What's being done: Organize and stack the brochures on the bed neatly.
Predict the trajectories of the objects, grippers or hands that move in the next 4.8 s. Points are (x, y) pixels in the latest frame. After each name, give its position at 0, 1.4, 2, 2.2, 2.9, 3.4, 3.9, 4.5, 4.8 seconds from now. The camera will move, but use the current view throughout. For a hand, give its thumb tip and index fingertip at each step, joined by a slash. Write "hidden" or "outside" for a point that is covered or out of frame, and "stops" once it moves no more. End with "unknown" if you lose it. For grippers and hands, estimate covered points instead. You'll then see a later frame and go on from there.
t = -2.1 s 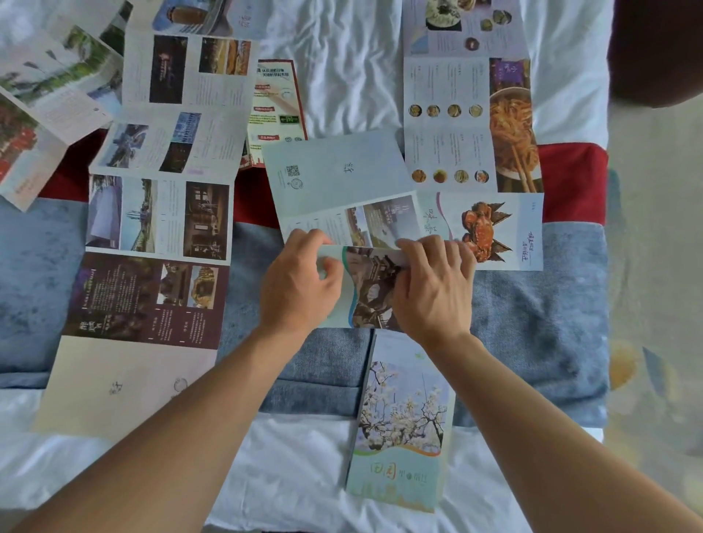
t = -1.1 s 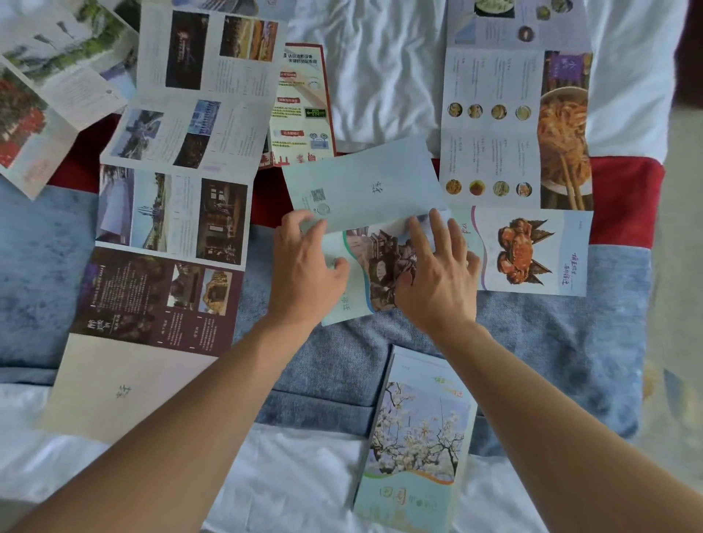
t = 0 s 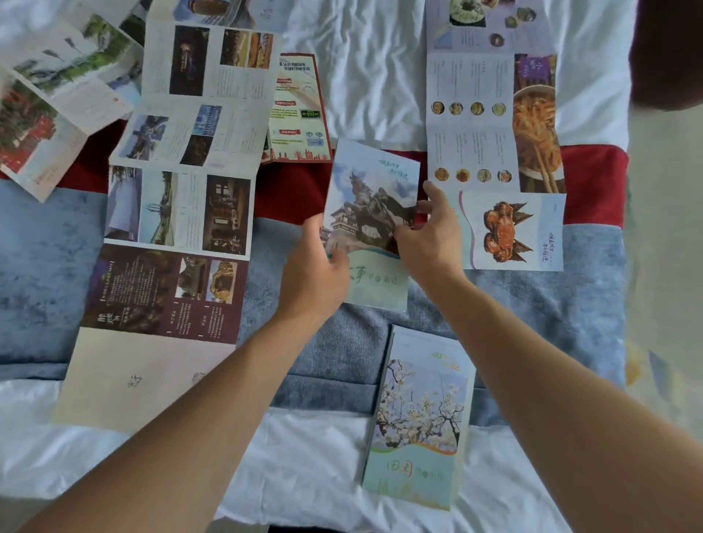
teal brochure with horse statue cover: (368, 225) (418, 401) (418, 404) (419, 402) (416, 396) (423, 412) (412, 415) stops
purple food brochure with crab cover: (492, 121) (492, 121) (492, 121) (492, 121) (492, 121) (492, 121) (492, 121) (470, 116) (466, 124)
left hand: (341, 242)/(326, 215) (393, 470)/(396, 421) (398, 457)/(403, 414) (408, 454)/(426, 407) (404, 431)/(424, 395) (426, 395)/(428, 376) (431, 305)/(429, 290) (442, 215)/(445, 169) (428, 211)/(434, 180)
right hand: (403, 225)/(427, 181) (453, 455)/(447, 417) (442, 442)/(446, 405) (440, 435)/(445, 393) (429, 402)/(438, 362) (447, 385)/(445, 352) (482, 303)/(494, 263) (527, 228)/(557, 170) (521, 223)/(544, 179)

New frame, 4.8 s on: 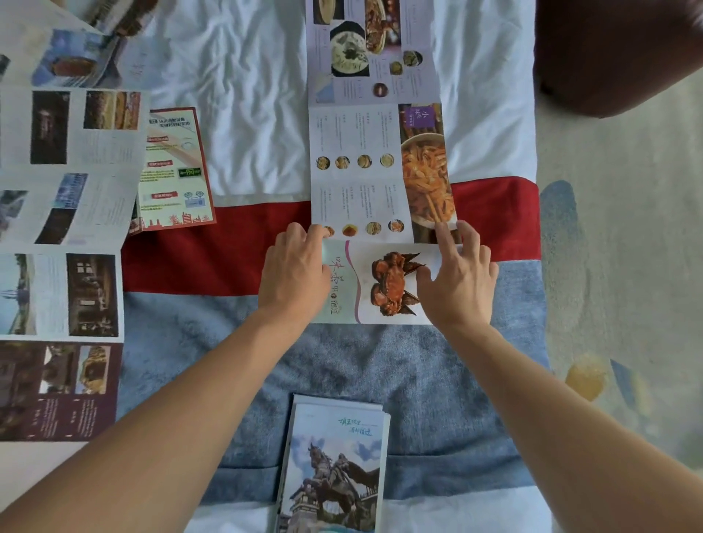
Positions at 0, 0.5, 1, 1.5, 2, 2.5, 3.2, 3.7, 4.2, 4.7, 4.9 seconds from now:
purple food brochure with crab cover: (377, 159) (361, 171) (351, 204) (348, 206) (357, 204) (359, 210) (347, 235) (341, 279) (338, 277) (342, 280) (346, 280)
left hand: (320, 266)/(322, 233) (303, 295)/(308, 283) (320, 322)/(307, 333) (303, 277)/(306, 257) (294, 274)/(306, 243) (297, 280)/(301, 260) (333, 321)/(334, 291) (333, 319)/(331, 307) (326, 300)/(320, 265) (337, 302)/(326, 252) (347, 308)/(333, 249)
right hand: (423, 268)/(439, 222) (423, 293)/(419, 283) (429, 314)/(415, 294) (397, 283)/(394, 257) (389, 278)/(389, 237) (415, 283)/(431, 237) (418, 306)/(422, 262) (417, 316)/(408, 310) (391, 281)/(385, 268) (397, 276)/(408, 234) (405, 282)/(407, 237)

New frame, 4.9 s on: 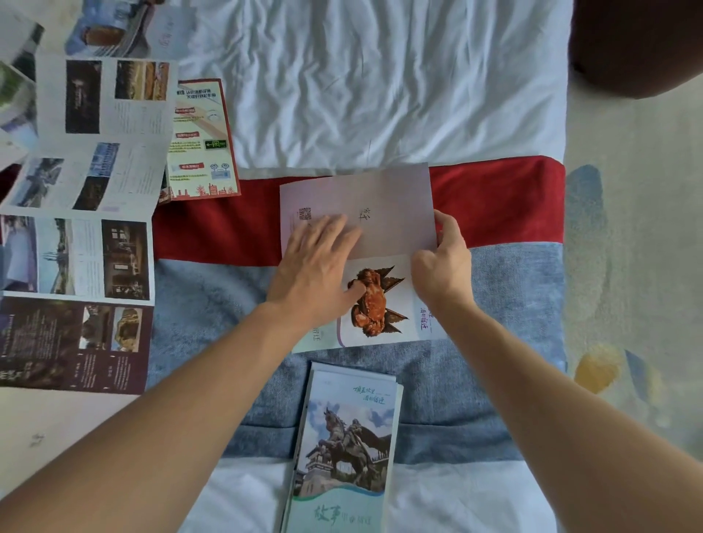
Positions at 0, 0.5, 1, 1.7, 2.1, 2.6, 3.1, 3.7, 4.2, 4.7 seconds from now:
purple food brochure with crab cover: (362, 259) (355, 303) (346, 319) (349, 462) (349, 454) (348, 450) (346, 446) (347, 456) (356, 442) (356, 442)
pink brochure with wine jar cover: (75, 242) (75, 242) (75, 242) (75, 242) (75, 242) (75, 242) (75, 242) (75, 242) (75, 242) (97, 247)
left hand: (366, 282)/(355, 225) (348, 300)/(350, 284) (323, 322)/(319, 306) (315, 483)/(320, 451) (327, 487)/(326, 445) (334, 493)/(343, 436) (336, 492)/(345, 432) (336, 474)/(335, 438) (202, 432)/(193, 398) (46, 400)/(23, 369)
right hand: (425, 259)/(428, 215) (426, 285)/(430, 234) (379, 338)/(412, 274) (371, 489)/(379, 447) (365, 487)/(372, 441) (345, 488)/(358, 433) (345, 440)/(361, 400) (337, 432)/(360, 390) (212, 412)/(222, 370) (112, 409)/(117, 363)

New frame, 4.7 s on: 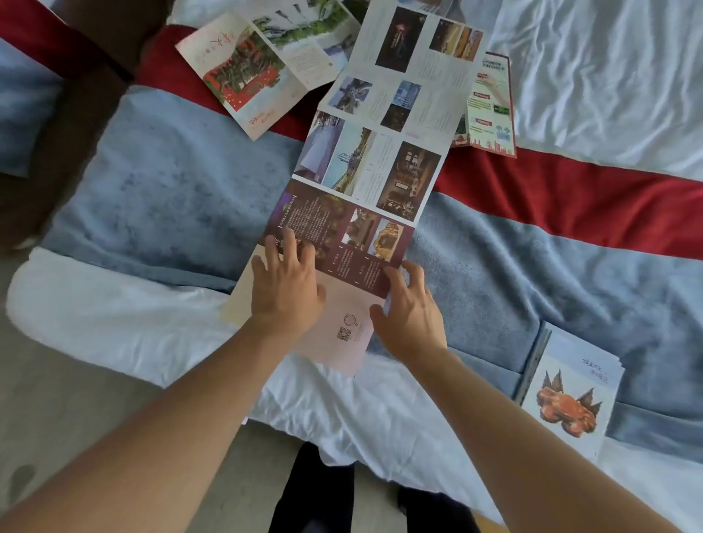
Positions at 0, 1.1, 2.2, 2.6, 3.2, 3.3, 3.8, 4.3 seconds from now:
pink brochure with wine jar cover: (368, 170) (383, 171) (378, 182) (386, 150) (389, 139) (388, 144) (384, 169) (364, 199)
left hand: (319, 283)/(307, 252) (294, 278)/(305, 241) (320, 261)/(317, 266) (320, 221)/(334, 207) (328, 212)/(346, 174) (328, 218)/(345, 183) (315, 233)/(329, 193) (335, 252)/(333, 254)
right hand: (377, 307)/(387, 270) (396, 302)/(432, 239) (402, 279)/(394, 258) (398, 255)/(407, 207) (394, 227)/(402, 196) (391, 232)/(399, 204) (386, 246)/(398, 219) (407, 267)/(400, 262)

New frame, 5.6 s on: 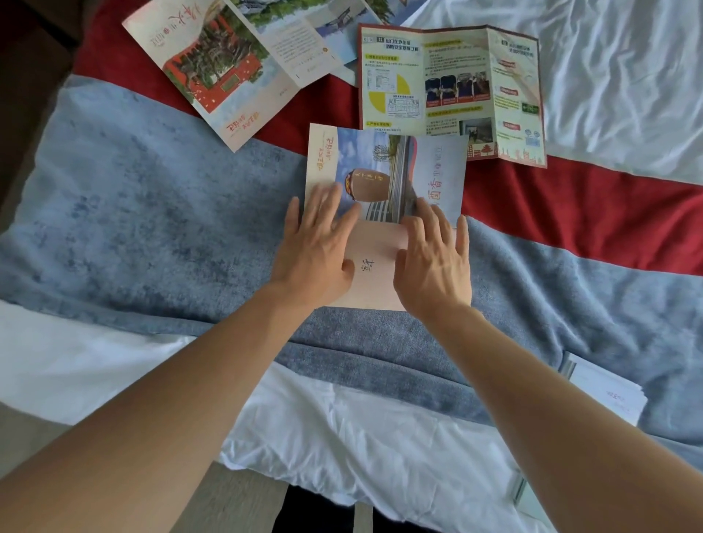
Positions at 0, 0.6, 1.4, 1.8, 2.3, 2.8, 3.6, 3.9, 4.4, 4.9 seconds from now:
pink brochure with wine jar cover: (381, 222) (386, 250) (391, 286) (393, 289) (417, 317) (406, 277) (559, 373) (603, 442) (612, 468) (608, 465)
left hand: (345, 261)/(351, 202) (345, 280)/(348, 236) (341, 312)/(348, 270) (362, 307)/(370, 267) (378, 294)/(382, 261) (418, 272)/(385, 255) (503, 345)/(526, 280) (551, 408)/(564, 382) (566, 433)/(579, 404) (569, 446)/(590, 419)
right hand: (408, 253)/(408, 223) (407, 279)/(423, 240) (455, 291)/(467, 259) (465, 291)/(474, 248) (448, 297)/(435, 289) (455, 309)/(444, 285) (572, 357)/(587, 317) (614, 429)/(617, 396) (622, 455)/(628, 430) (599, 442)/(608, 406)

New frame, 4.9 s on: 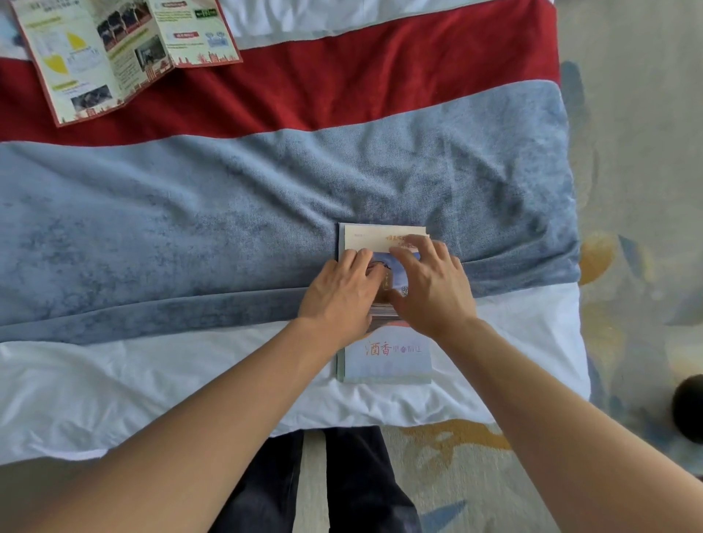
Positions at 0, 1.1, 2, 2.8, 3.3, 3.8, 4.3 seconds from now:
pink brochure with wine jar cover: (384, 303) (365, 297) stops
red-bordered trifold leaflet: (130, 38) (130, 38) (115, 16) (146, 74) (179, 136) (185, 131) (182, 109)
left hand: (369, 306)/(378, 273) (290, 224)/(291, 202) (152, 117)/(148, 93) (106, 137)/(92, 126) (125, 196)/(82, 168) (126, 138)/(129, 128) (186, 163)/(179, 134)
right hand: (395, 290)/(396, 255) (322, 211)/(312, 179) (173, 130)/(168, 85) (212, 178)/(202, 116) (248, 242)/(240, 226) (234, 149)/(275, 122) (182, 128)/(203, 141)

